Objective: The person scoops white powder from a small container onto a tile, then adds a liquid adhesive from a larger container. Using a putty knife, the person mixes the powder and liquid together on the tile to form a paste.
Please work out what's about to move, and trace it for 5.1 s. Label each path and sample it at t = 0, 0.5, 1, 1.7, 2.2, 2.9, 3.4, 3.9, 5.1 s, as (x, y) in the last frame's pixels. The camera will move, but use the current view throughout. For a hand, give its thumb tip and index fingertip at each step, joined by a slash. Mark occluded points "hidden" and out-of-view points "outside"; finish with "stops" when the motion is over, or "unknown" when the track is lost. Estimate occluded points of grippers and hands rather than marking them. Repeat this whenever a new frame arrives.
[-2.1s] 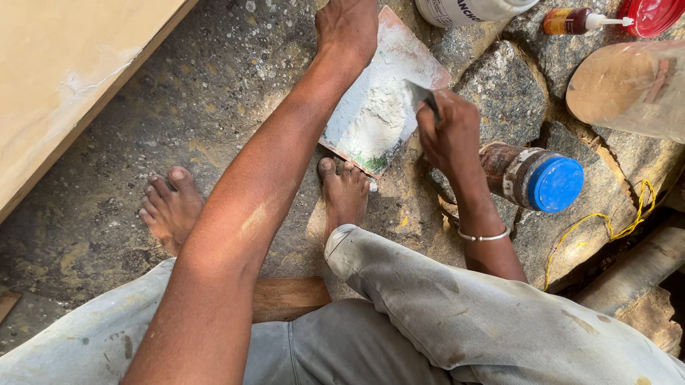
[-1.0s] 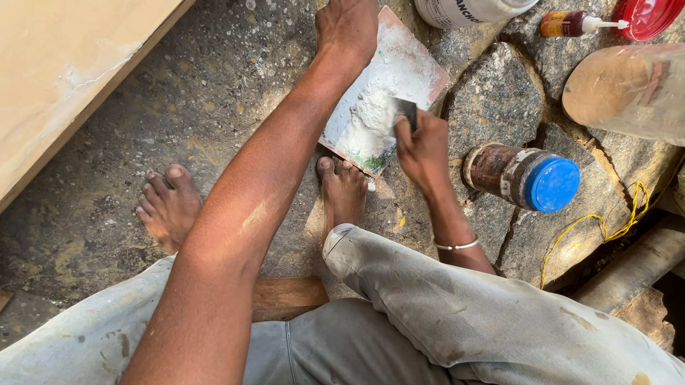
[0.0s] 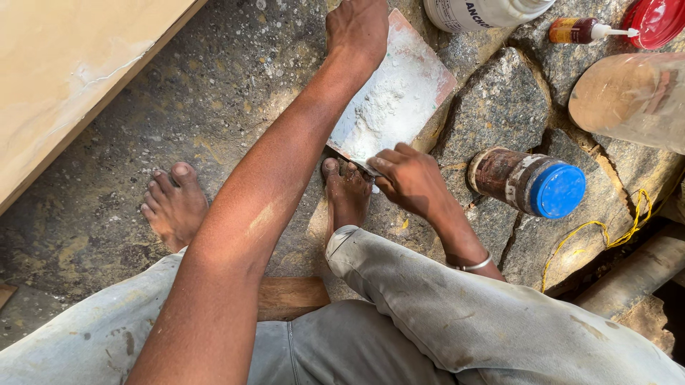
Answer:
small metal putty knife: (369, 169) (386, 120) (374, 162) (374, 139) (374, 149) (384, 122) (374, 127) (378, 116) (370, 139)
right hand: (381, 176)/(375, 164) (398, 132)/(393, 120) (382, 167)/(383, 152) (386, 148)/(379, 128) (392, 140)/(377, 121) (389, 121)/(385, 113) (377, 116)/(376, 113) (388, 108)/(379, 101) (374, 130)/(357, 125)

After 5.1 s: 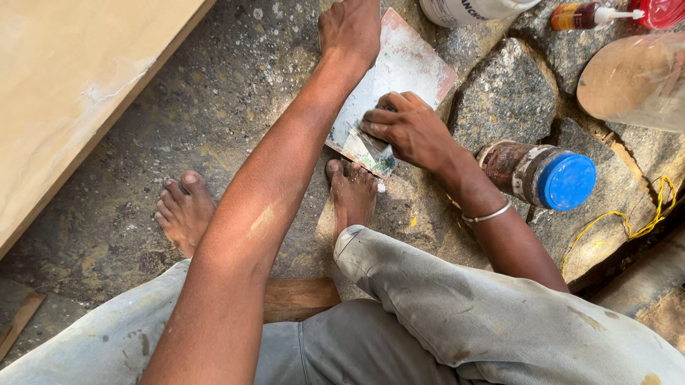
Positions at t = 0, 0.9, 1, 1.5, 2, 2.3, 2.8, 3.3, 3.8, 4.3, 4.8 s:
small metal putty knife: (371, 139) (386, 129) (376, 144) (381, 146) (387, 121) (391, 117) (380, 137) (402, 76) (411, 100) (409, 117) (408, 124)
left hand: (361, 13)/(366, 30) (356, 23)/(361, 39) (354, 21)/(361, 38) (355, 17)/(361, 33) (358, 14)/(363, 32) (353, 27)/(361, 44) (359, 21)/(362, 29) (352, 22)/(360, 35) stops
right hand: (375, 130)/(358, 127) (391, 123)/(388, 116) (385, 136)/(380, 126) (389, 132)/(382, 124) (396, 117)/(394, 112) (392, 112)/(393, 113) (395, 111)/(392, 120) (410, 74)/(404, 68) (413, 93)/(408, 103) (415, 113)/(416, 125) (404, 126)/(398, 142)

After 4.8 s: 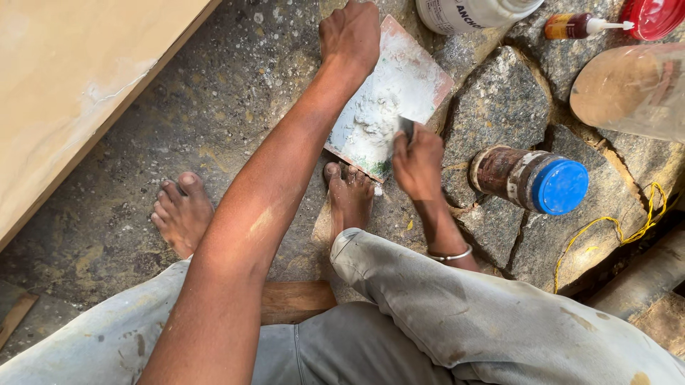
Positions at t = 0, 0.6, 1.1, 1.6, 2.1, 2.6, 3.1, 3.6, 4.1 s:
small metal putty knife: (406, 128) (378, 164) (389, 127) (401, 130) (363, 110) (376, 137) (381, 150) (373, 172) (385, 133)
right hand: (402, 131)/(396, 146) (394, 160)/(379, 153) (394, 124)/(394, 117) (410, 126)/(402, 119) (380, 106)/(359, 107) (375, 138)/(366, 139) (378, 156)/(372, 148) (384, 171)/(376, 163) (392, 129)/(390, 124)

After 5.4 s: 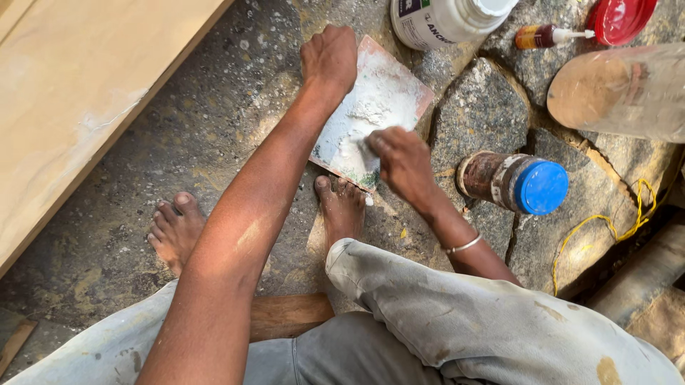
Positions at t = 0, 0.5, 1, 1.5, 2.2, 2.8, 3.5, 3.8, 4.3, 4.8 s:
small metal putty knife: (369, 151) (376, 119) (375, 105) (363, 143) (393, 112) (396, 122) (396, 129) (363, 174) (371, 136) (368, 148)
right hand: (374, 135)/(365, 131) (379, 116)/(372, 114) (378, 98)/(371, 94) (370, 131)/(355, 132) (402, 116)/(394, 114) (396, 125)/(394, 139) (393, 133)/(386, 141) (379, 172)/(364, 164) (380, 137)/(374, 127) (376, 148)/(367, 138)

